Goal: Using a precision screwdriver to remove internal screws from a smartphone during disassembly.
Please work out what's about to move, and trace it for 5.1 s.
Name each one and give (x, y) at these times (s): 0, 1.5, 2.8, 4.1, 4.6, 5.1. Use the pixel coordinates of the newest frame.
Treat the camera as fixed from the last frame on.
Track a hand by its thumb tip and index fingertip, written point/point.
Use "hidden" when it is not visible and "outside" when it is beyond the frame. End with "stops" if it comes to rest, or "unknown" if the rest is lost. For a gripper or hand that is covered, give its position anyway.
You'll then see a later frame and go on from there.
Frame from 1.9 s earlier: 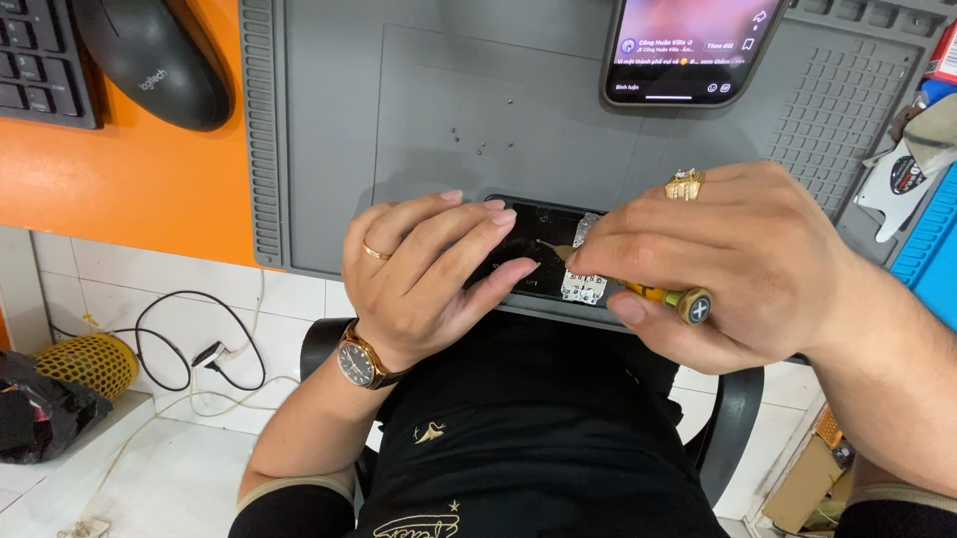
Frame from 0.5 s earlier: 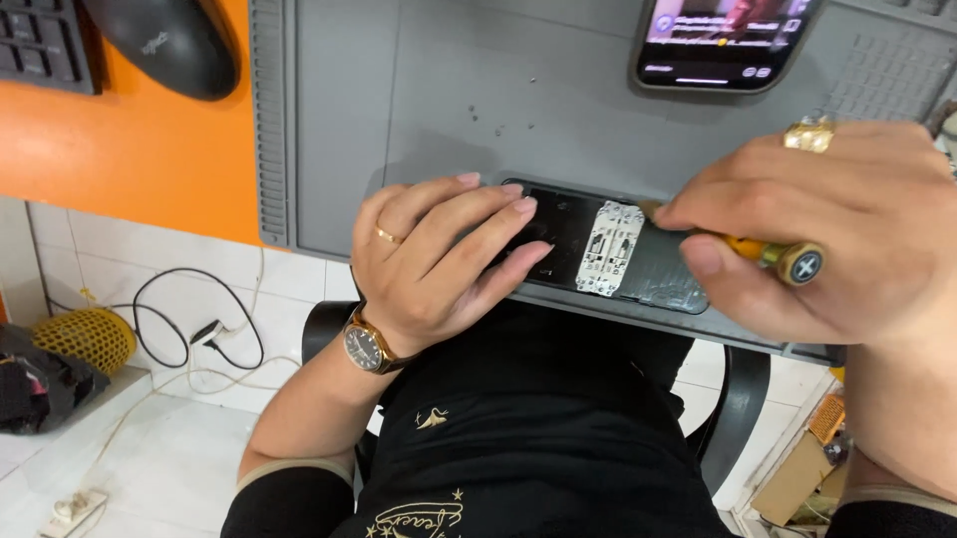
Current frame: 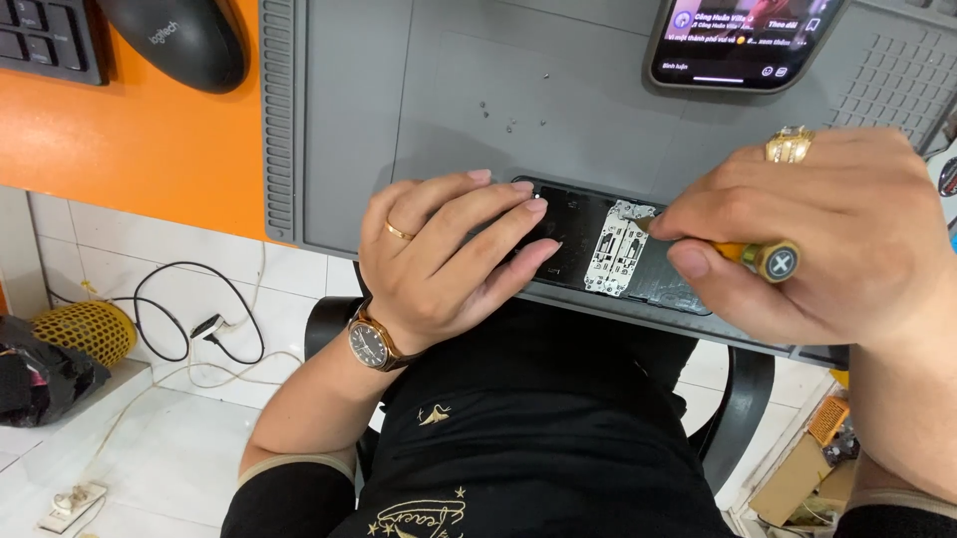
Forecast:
gold and orange precision screwdriver: (709, 242) hidden (637, 263) (627, 262) stops
left hand: (554, 231)/(538, 209) (544, 277)/(531, 221) (549, 263)/(544, 212) stops
right hand: (684, 227)/(671, 239) (621, 233)/(734, 276) (611, 253)/(606, 230) (596, 246)/(605, 231) stops

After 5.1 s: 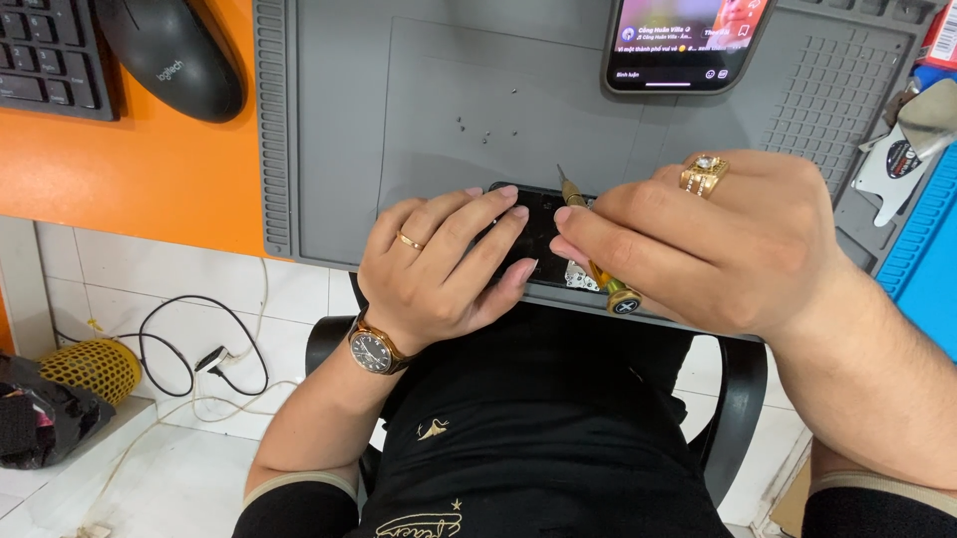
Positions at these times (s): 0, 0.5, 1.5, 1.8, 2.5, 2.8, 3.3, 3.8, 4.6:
gold and orange precision screwdriver: (594, 245) (593, 244) (597, 228) (598, 227) (598, 227) (597, 228) (598, 227) (597, 225) (655, 156)
right hand: (561, 232)/(575, 222) (560, 230)/(573, 220) (565, 214)/(580, 203) (564, 212)/(583, 200) (564, 214)/(582, 201) (563, 213)/(582, 201) (561, 215)/(583, 202) (563, 213)/(584, 202) (613, 145)/(619, 135)

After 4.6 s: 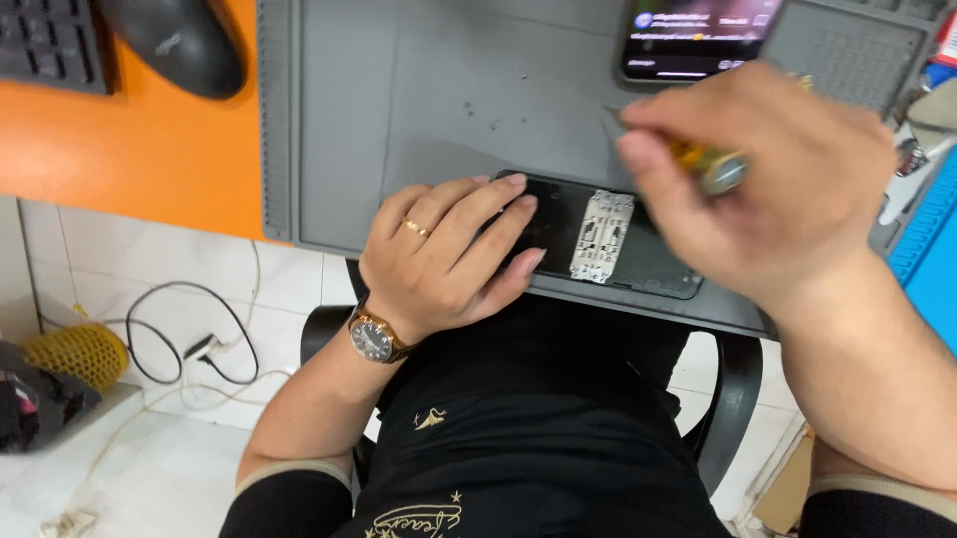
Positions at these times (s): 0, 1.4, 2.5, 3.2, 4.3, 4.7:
gold and orange precision screwdriver: (670, 145) (581, 270) (592, 280) (606, 281) stops
left hand: (536, 248)/(529, 203) (508, 204)/(509, 212) (526, 227)/(510, 228) (517, 214)/(516, 215) (525, 225)/(512, 224) (525, 227)/(507, 228)
right hand: (628, 132)/(633, 123) (548, 274)/(544, 251) (557, 286)/(557, 268) (569, 283)/(565, 266) (567, 292)/(565, 266) (575, 282)/(582, 268)

